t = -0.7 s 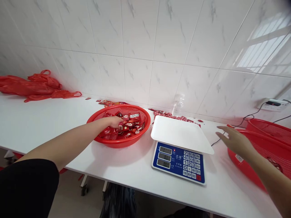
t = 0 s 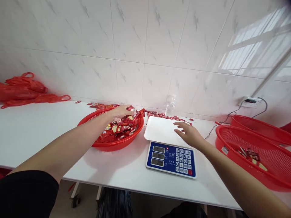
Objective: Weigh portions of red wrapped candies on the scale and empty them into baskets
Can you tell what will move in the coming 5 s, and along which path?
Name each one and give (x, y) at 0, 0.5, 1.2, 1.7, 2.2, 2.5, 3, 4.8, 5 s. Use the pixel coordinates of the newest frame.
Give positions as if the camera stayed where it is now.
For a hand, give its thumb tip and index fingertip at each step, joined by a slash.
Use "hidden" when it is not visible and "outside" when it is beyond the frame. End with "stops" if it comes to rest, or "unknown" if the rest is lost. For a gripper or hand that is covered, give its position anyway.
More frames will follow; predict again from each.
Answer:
handful of red wrapped candies: (135, 113) (158, 116) (167, 120) (168, 126) stops
left hand: (138, 115)/(136, 112) (162, 115)/(161, 111) (166, 111)/(164, 112) (160, 112)/(157, 114) (166, 119)/(163, 117) (160, 120)/(159, 117) (158, 124)/(158, 119) (119, 123)/(117, 122) (126, 130)/(131, 123)
right hand: (175, 130)/(173, 125) (173, 125)/(170, 122) (171, 118)/(172, 115) (167, 120)/(166, 118) (172, 115)/(171, 113) (177, 124)/(176, 123) (170, 126)/(169, 123) (190, 129)/(191, 125) (189, 129)/(189, 126)

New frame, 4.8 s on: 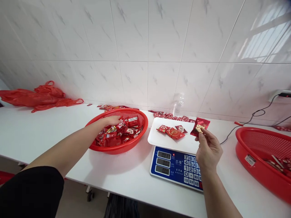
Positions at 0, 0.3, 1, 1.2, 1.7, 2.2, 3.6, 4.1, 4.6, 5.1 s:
dark red and gold candy packet: (200, 127) (197, 127) (197, 128) (196, 128) (197, 127) (199, 126) (195, 127) (175, 135) (182, 134) (193, 128)
small red and white candy: hidden hidden hidden hidden (137, 112) (169, 115) hidden hidden hidden hidden
left hand: (124, 124)/(122, 123) (130, 132)/(135, 125) unknown
right hand: (200, 134)/(202, 129) (199, 134)/(200, 130) (197, 135)/(198, 131) (198, 135)/(198, 131) (198, 134)/(199, 130) (201, 133)/(201, 128) (197, 136)/(196, 131) (181, 144)/(179, 140) (185, 143)/(185, 139) (195, 137)/(196, 132)

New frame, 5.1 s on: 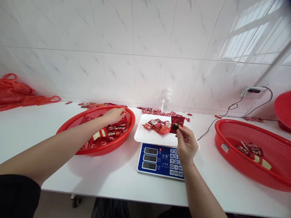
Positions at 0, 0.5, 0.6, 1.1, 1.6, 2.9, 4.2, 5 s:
handful of red wrapped candies: (157, 126) (157, 126) (157, 126) (157, 126) (157, 126) (215, 116) hidden hidden
small red wrapped candy: (124, 114) (160, 118) hidden hidden hidden hidden hidden hidden
dark red candy packet: hidden hidden hidden (141, 125) (132, 129) (134, 131) (136, 133) (137, 131)
left hand: (126, 115)/(125, 115) (158, 118)/(164, 118) (159, 116)/(165, 116) (146, 127)/(149, 123) (135, 131)/(139, 126) (137, 134)/(139, 131) (138, 135)/(141, 130) (138, 131)/(141, 129)
right hand: (179, 133)/(179, 129) (182, 130)/(183, 127) (183, 131)/(184, 126) (171, 138)/(170, 132) (173, 121)/(175, 111) (215, 117)/(214, 111) (157, 124)/(158, 123) (219, 128)/(225, 124)

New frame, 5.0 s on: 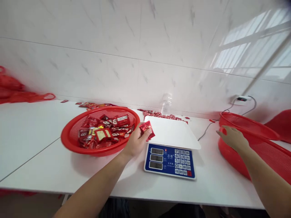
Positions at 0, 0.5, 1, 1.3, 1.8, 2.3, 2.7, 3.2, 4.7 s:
handful of red wrapped candies: hidden hidden hidden hidden hidden hidden (126, 111) (168, 120) (185, 126)
left hand: (149, 130)/(150, 128) (120, 140)/(120, 134) unknown
right hand: (216, 130)/(220, 127) (152, 148)/(146, 143) (156, 151)/(152, 147) (157, 149)/(152, 145) (157, 148)/(153, 144) (159, 146)/(156, 142) (162, 142)/(158, 139) (169, 130)/(177, 118) (186, 123)/(185, 118)

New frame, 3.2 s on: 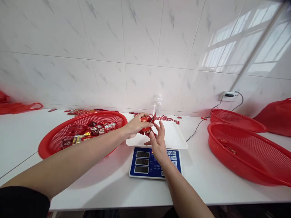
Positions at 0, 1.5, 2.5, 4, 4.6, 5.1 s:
handful of red wrapped candies: (147, 124) (164, 126) (150, 130) stops
red candy packet: hidden (177, 129) (154, 116) hidden hidden hidden
left hand: (154, 125)/(151, 117) (163, 122)/(163, 122) (156, 119)/(156, 118) (130, 116)/(130, 115) unknown
right hand: (151, 134)/(161, 121) (169, 125)/(170, 120) (163, 128)/(168, 121) (172, 129)/(178, 123) (170, 130)/(174, 123) (169, 130)/(173, 123)

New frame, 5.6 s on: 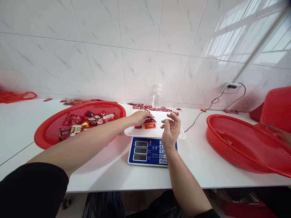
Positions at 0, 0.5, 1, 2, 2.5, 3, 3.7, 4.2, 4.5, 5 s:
left hand: (148, 117)/(154, 118) (148, 116)/(152, 117) (135, 110)/(137, 105) (107, 129)/(110, 126) unknown
right hand: (167, 121)/(171, 114) (166, 121)/(169, 114) (167, 122)/(171, 115) (165, 120)/(169, 112) (155, 125)/(156, 116) (159, 128)/(160, 119) (161, 131)/(161, 121) (183, 133)/(186, 124) (181, 130)/(183, 122) (138, 128)/(140, 114)

